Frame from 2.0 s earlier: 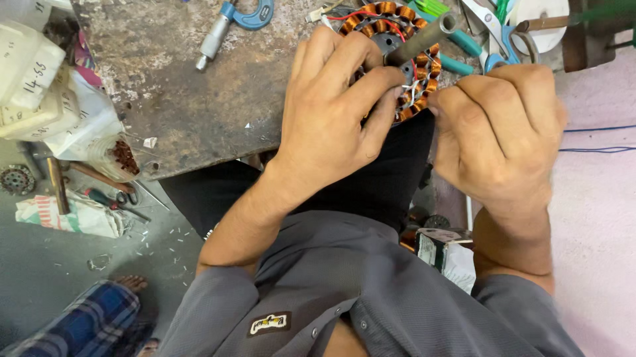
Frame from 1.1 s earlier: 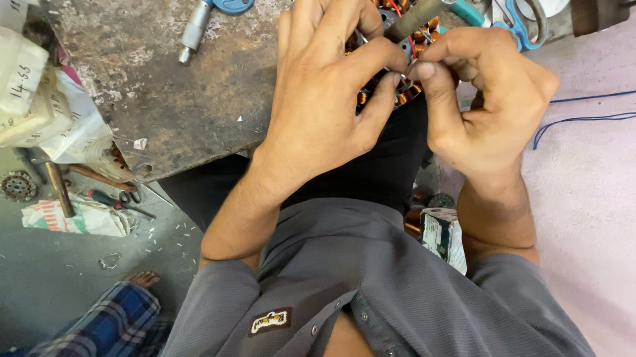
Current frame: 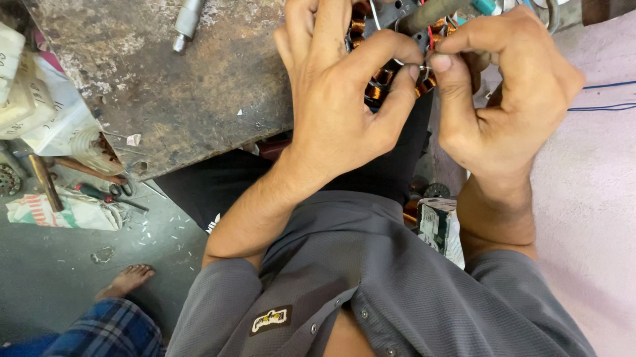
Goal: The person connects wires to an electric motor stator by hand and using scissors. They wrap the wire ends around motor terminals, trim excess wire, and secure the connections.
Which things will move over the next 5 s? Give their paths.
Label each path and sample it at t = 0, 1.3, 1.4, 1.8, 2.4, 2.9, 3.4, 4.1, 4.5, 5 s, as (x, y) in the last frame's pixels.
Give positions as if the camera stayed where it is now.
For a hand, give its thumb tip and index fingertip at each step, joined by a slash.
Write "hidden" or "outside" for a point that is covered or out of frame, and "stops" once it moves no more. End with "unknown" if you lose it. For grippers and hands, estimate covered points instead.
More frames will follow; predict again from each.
thin copper wire end: (427, 66) (437, 60) (441, 58) (431, 73) (430, 75) (438, 73) (435, 71) (425, 74) (434, 58) (430, 78)
right hand: (453, 57)/(453, 51) (462, 56)/(465, 49) (469, 63)/(469, 53) (465, 109)/(445, 83) (481, 112)/(451, 81) (460, 95)/(460, 77) (463, 84)/(458, 70) (457, 91)/(445, 73) (470, 79)/(464, 65) (456, 90)/(452, 79)

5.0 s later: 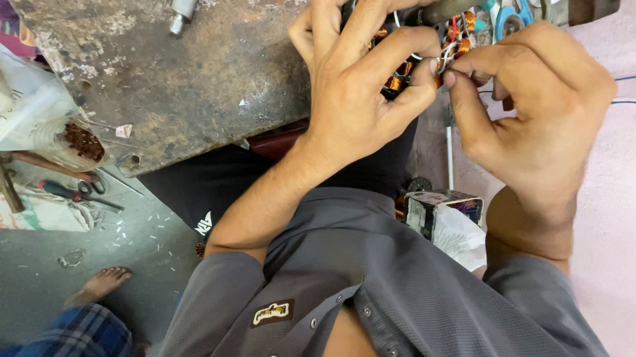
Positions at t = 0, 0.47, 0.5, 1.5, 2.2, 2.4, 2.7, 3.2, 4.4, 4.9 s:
thin copper wire end: (444, 67) (446, 47) (447, 44) (447, 61) (449, 63) (441, 76) (449, 53) (448, 55) (443, 73) (445, 72)
right hand: (469, 80)/(468, 69) (475, 55)/(473, 44) (478, 51)/(475, 39) (479, 74)/(473, 61) (481, 80)/(480, 75) (469, 96)/(469, 89) (483, 68)/(486, 61) (482, 80)/(476, 65) (473, 90)/(473, 84) (472, 90)/(476, 86)

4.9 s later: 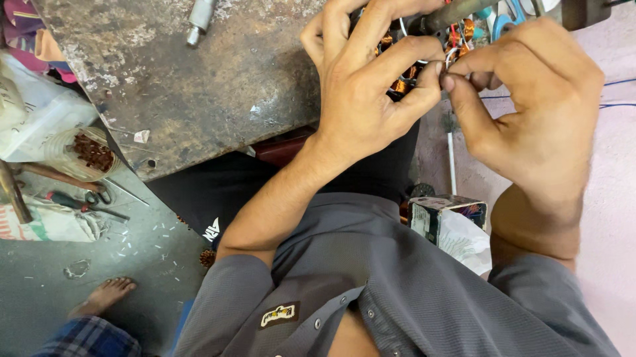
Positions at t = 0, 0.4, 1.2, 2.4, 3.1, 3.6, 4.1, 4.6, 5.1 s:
thin copper wire end: (444, 71) (447, 59) (443, 72) (450, 66) (445, 77) (447, 70) (451, 64) (448, 79) (466, 75)
left hand: (436, 71)/(435, 55) (434, 70)/(437, 54) (437, 73)/(435, 56) (441, 74)/(438, 61) (441, 75)/(438, 60) (440, 76)/(438, 62) (438, 78)/(439, 64) (442, 81)/(438, 66) (440, 77)/(439, 69)
right hand: (470, 88)/(474, 83) (481, 70)/(481, 63) (468, 88)/(470, 84) (474, 81)/(475, 73) (465, 84)/(469, 85) (473, 87)/(473, 80) (480, 76)/(479, 69) (462, 86)/(465, 85) (491, 80)/(501, 64)

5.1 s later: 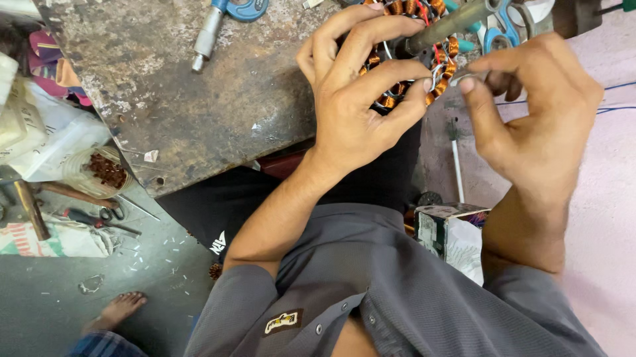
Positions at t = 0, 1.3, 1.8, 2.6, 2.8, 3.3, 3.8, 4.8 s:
blue-handled scissors: (502, 24) (538, 47) (455, 181) (444, 174) (444, 174) (449, 174) (453, 172) (445, 169)
white lead wire: (409, 80) (409, 73) (402, 78) (401, 81) (402, 81) (402, 83) (384, 53) (396, 78)
thin copper wire end: (447, 81) (439, 145) stops
right hand: (473, 84)/(481, 69) (523, 86)/(540, 61) (491, 228)/(439, 234) (480, 224)/(432, 230) (478, 225)/(429, 229) (469, 232)/(430, 228) (463, 233)/(432, 222) (429, 231)/(430, 216)

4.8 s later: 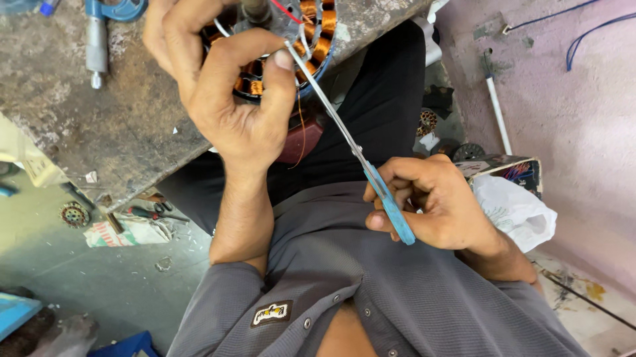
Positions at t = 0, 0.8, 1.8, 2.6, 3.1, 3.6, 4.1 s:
blue-handled scissors: (358, 152) outside outside stops
white lead wire: (263, 56) (254, 52) (264, 52) (268, 49) (269, 50) (243, 35) (242, 6)
thin copper wire end: (303, 137) (303, 137) (303, 137) (303, 137) (303, 137) (303, 137) (316, 109)
left hand: (287, 55)/(277, 47) (274, 59)/(263, 47) (280, 62)/(267, 50) (283, 59)/(267, 46) (281, 58)/(265, 49) (152, 15)/outside outside
right hand: (370, 220)/(374, 201) outside (289, 42)/(270, 34) (310, 52)/(277, 45) (300, 45)/(288, 25) (377, 87)/(383, 72) (335, 107)/(336, 99)

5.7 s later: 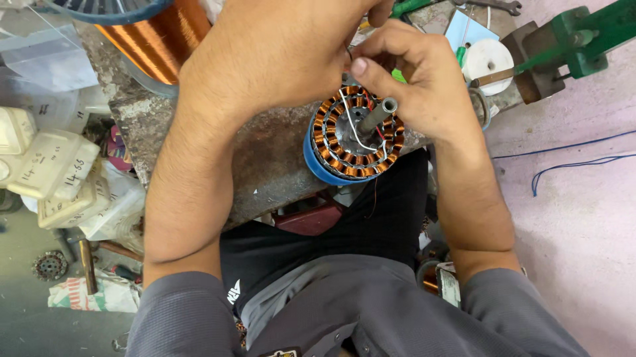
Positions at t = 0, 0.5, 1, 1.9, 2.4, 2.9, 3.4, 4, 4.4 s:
white lead wire: (353, 127) (355, 128) (357, 129) hidden hidden hidden (384, 151) (387, 158) (355, 161)
black lead wire: (350, 55) (351, 60) (352, 66) (363, 75) (373, 69) (406, 83) (448, 99) (439, 116) hidden
right hand: (358, 71)/(357, 64) (400, 124)/(401, 106) (404, 110)/(403, 101) (386, 109)/(395, 77) (387, 90)/(403, 53) (448, 88)/(501, 85) (459, 105)/(491, 98) (455, 105)/(450, 115) (361, 241)/(364, 230)

